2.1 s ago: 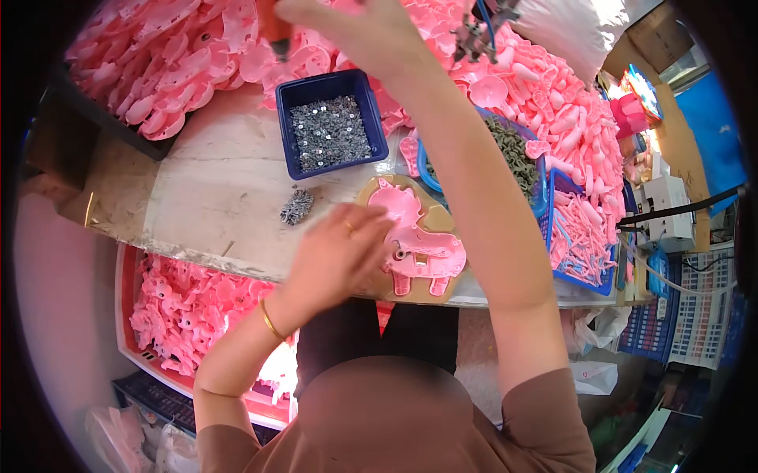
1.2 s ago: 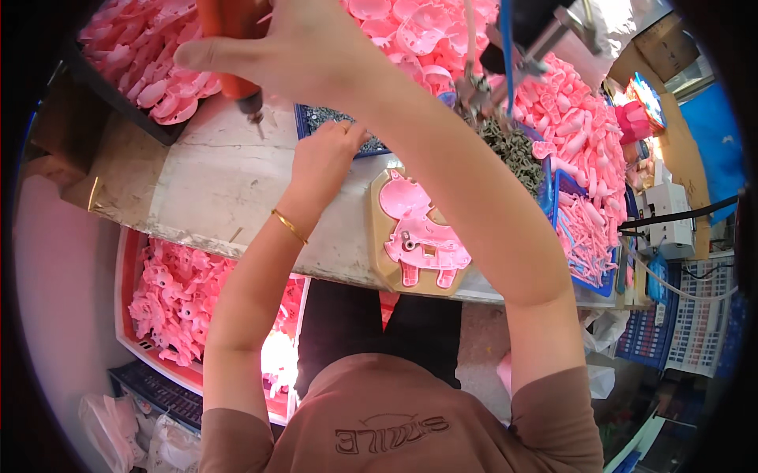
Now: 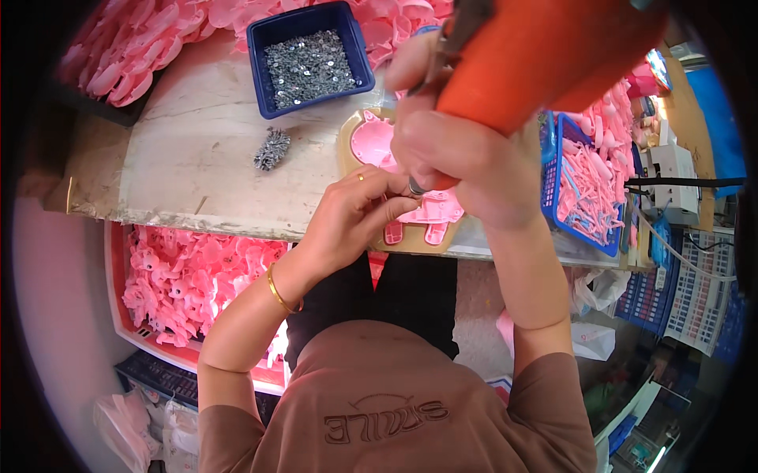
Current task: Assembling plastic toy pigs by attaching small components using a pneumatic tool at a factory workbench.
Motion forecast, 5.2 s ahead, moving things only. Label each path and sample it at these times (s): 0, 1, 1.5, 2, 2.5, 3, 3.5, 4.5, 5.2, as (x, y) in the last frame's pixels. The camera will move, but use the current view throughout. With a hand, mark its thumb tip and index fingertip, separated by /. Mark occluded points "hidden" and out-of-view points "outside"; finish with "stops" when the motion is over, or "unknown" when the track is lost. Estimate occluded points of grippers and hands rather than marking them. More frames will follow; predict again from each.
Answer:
orange electric screwdriver: (533, 65) (555, 101) (532, 96) outside stops
black pneumatic screwdriver with blue hose: hidden hidden hidden outside (533, 22) (505, 81) (514, 18) outside outside
pink toy body shell: (409, 195) (403, 179) (403, 175) (400, 182) (412, 180) (414, 185) (394, 180) hidden hidden
pink toy leg: hidden hidden hidden hidden hidden hidden hidden (496, 147) (440, 214)
left hand: (408, 211)/(403, 195) (423, 218)/(426, 198) (424, 214)/(425, 194) (401, 224)/(405, 197) (404, 230)/(411, 195) (405, 227)/(415, 194) (393, 229)/(397, 211) (415, 250)/(458, 216) (418, 257)/(442, 237)
right hand: (392, 133)/(383, 81) (471, 132)/(470, 110) (457, 127)/(464, 110) outside unknown

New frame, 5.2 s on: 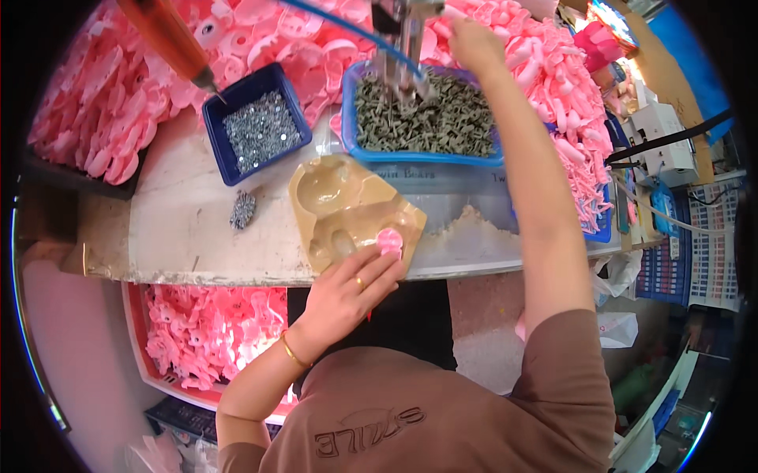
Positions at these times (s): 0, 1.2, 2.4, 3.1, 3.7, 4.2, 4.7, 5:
pink toy leg: (390, 244) (387, 262) stops
small gray plastic crank: hidden hidden hidden hidden hidden (427, 134) (402, 222) (380, 219)
left hand: (384, 286)/(399, 265) (137, 162)/(124, 150) (331, 265)/(345, 242) (371, 254)/(358, 203) (369, 255)/(359, 208) (369, 253)/(359, 206) (389, 219)/(391, 206) (371, 220)/(374, 215)
right hand: (446, 37)/(452, 32) (352, 241)/(349, 237) (403, 209)/(398, 186) (401, 252)/(390, 207) (408, 152)/(405, 134) (427, 130)/(427, 124) (412, 225)/(409, 216) (537, 180)/(536, 172)

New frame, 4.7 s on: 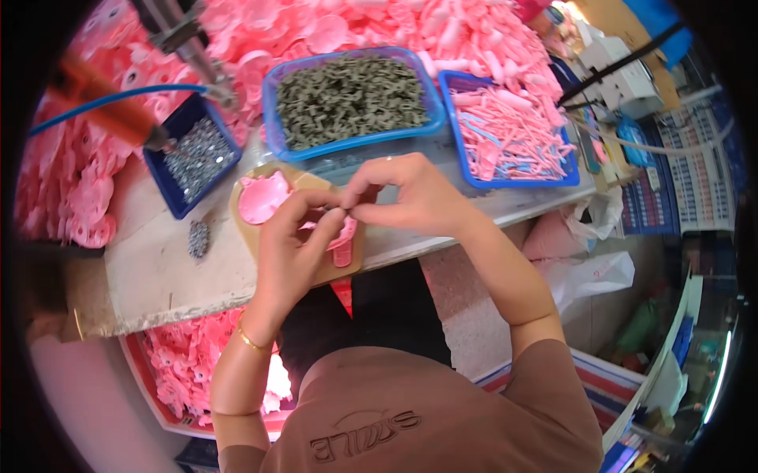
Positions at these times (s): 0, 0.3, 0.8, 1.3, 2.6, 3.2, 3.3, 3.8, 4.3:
small gray plastic crank: (347, 212) (326, 213) (330, 220) (338, 220) (305, 233) (286, 238) (286, 240) hidden hidden
thin pink linkage rod: hidden hidden (512, 123) (425, 193) (329, 226) hidden hidden hidden (322, 223)
left hand: (333, 212)/(335, 198) (315, 217)/(318, 211) (318, 210)/(331, 205) (322, 206)/(336, 199) (283, 213)/(292, 199) (272, 253)/(269, 236) (276, 254)/(274, 237) (305, 266)/(294, 243) (305, 263)/(294, 244)
right hand: (358, 212)/(352, 204) (490, 138)/(487, 130) (514, 126)/(512, 117) (413, 163)/(407, 150) (329, 233)/(319, 221) (310, 237)/(308, 226) (310, 237)/(307, 228) (316, 233)/(304, 229) (339, 228)/(342, 217)

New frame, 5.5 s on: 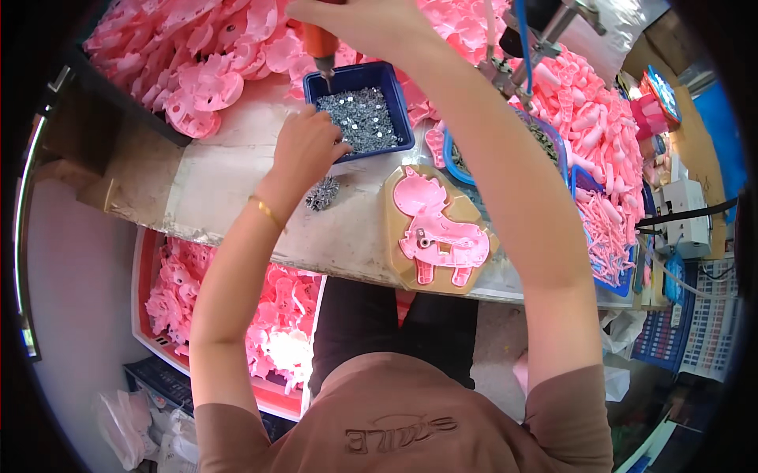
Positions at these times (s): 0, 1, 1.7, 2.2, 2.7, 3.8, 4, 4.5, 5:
orange electric screwdriver: (320, 33) (427, 68) (520, 132) (548, 152) (541, 161) (319, 67) stops
black pneumatic screwdriver with blue hose: (539, 26) (539, 26) hidden hidden hidden (470, 64) (521, 78) (518, 138) (537, 81)
left hand: (341, 147)/(330, 141) (348, 140)/(343, 134) (435, 243)/(433, 234) (448, 256)/(454, 236) (445, 263)/(453, 243) (428, 267)/(442, 240) (431, 268)/(443, 242) (431, 269)/(440, 244) (421, 269)/(426, 254)
right hand: (287, 3)/outside (399, 73)/(385, 61) (446, 173)/(455, 152) (480, 190)/(488, 162) (489, 181)/(491, 171) outside outside (507, 89)/(529, 24) outside

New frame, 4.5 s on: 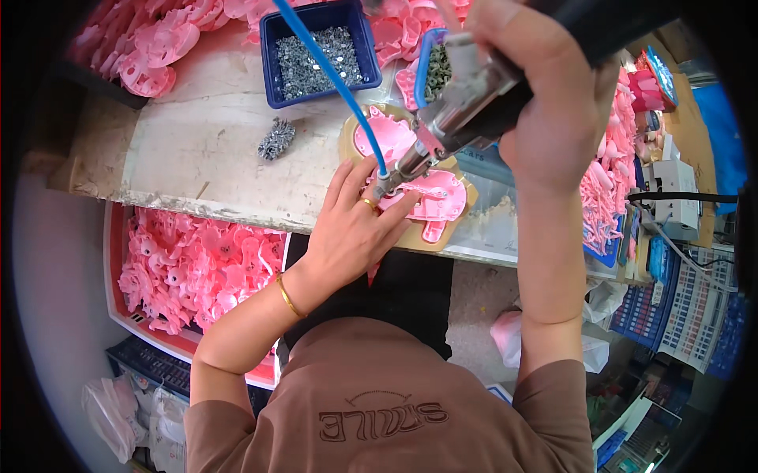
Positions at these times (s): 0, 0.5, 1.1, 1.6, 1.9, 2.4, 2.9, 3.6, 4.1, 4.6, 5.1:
black pneumatic screwdriver with blue hose: (503, 83) (528, 28) outside stops
pink toy body shell: hidden hidden hidden hidden hidden hidden hidden (152, 64) (158, 85) (389, 161) (412, 179)
pink toy leg: hidden hidden (561, 53) (456, 162) (422, 198) (437, 207) (430, 204) (437, 230) (445, 231) (440, 230) (435, 230)
pink toy leg: hidden hidden hidden hidden hidden (608, 113) (454, 175) (393, 223) stops
pink toy body shell: hidden hidden hidden hidden hidden hidden hidden (174, 44) (208, 69) (201, 80) (201, 80)
left hand: (401, 223)/(411, 196) (389, 223)/(394, 206) (193, 289)/(183, 241) (438, 215)/(472, 173) (418, 221)/(448, 205) (417, 240)/(443, 228) (409, 257)/(432, 237) (183, 104)/(175, 83) (163, 98)/(153, 89) (440, 221)/(453, 194) (395, 214)/(401, 155)

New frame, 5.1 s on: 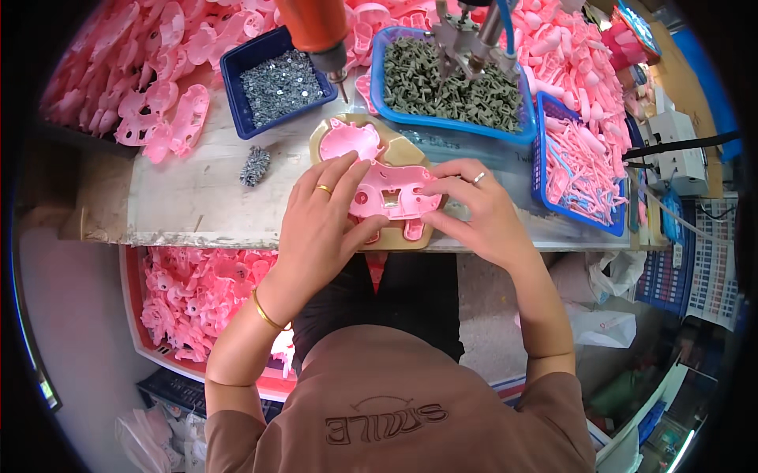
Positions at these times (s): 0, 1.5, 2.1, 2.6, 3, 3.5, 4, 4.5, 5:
small gray plastic crank: hidden (481, 86) (391, 185) (397, 209) (400, 200) (410, 195) (413, 206) (386, 201) (362, 194)
thin pink linkage rod: hidden hidden hidden (579, 154) (579, 143) (446, 193) (442, 203) (405, 201) (379, 197)
left hand: (374, 219)/(367, 160) (382, 219)/(380, 176) (388, 184)/(393, 174) (390, 207)/(397, 201) (392, 192)/(397, 186) (408, 184)/(408, 191) (405, 185)/(410, 194) (374, 175)/(381, 174) (336, 191)/(337, 179)
right hand: (430, 213)/(428, 187) (483, 93)/(476, 86) (496, 171)/(492, 165) (574, 160)/(579, 144) (563, 153)/(566, 140) (429, 200)/(449, 191) (431, 209)/(450, 202) (402, 207)/(400, 190) (377, 201)/(381, 189)

